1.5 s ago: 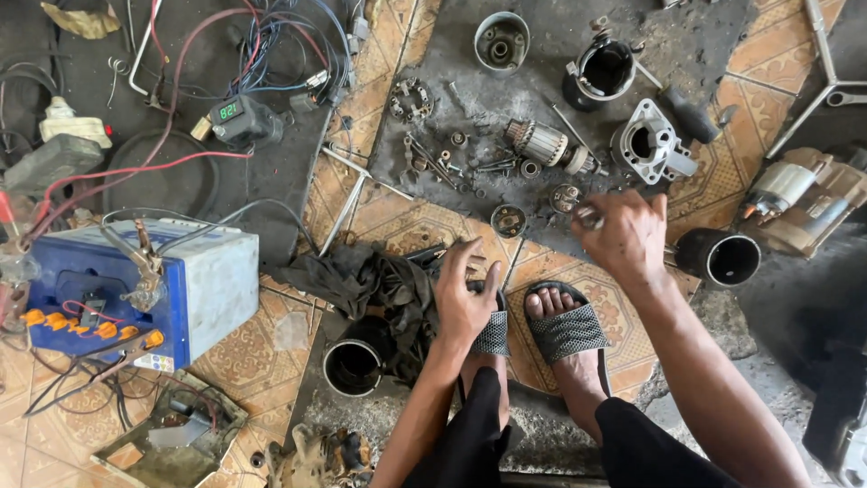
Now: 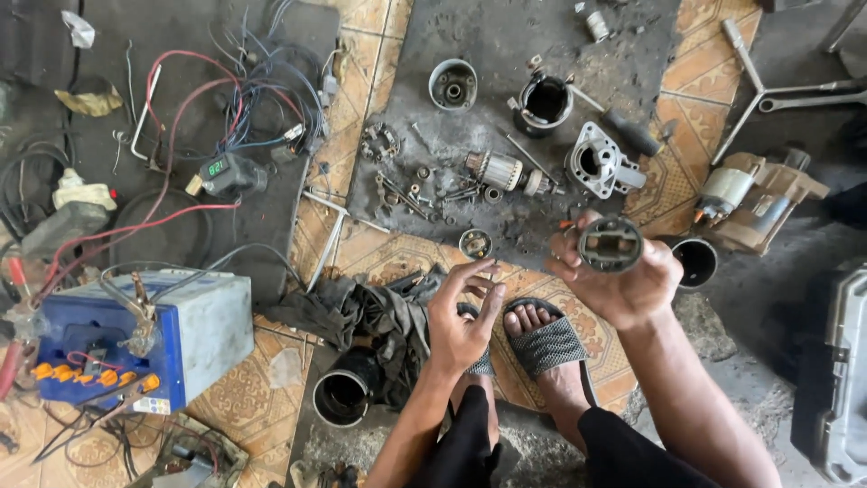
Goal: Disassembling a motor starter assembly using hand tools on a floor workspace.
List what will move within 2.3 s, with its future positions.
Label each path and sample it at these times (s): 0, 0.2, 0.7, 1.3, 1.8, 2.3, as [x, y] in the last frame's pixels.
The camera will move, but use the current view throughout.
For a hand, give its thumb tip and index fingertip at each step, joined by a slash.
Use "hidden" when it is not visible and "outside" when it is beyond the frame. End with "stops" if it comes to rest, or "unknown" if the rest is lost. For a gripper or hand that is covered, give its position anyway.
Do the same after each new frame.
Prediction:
round metal brush holder: [610, 245] [610, 250] [601, 271] [568, 268] [547, 264] [608, 255]
left hand: [501, 283]/[494, 259] [507, 287]/[499, 261] [602, 330]/[559, 238] [589, 306]/[550, 232] [544, 304]/[521, 225] [593, 319]/[559, 253]
right hand: [650, 244]/[586, 220] [653, 247]/[582, 221] [642, 258]/[567, 241] [603, 281]/[547, 234] [560, 318]/[576, 245] [649, 259]/[595, 239]

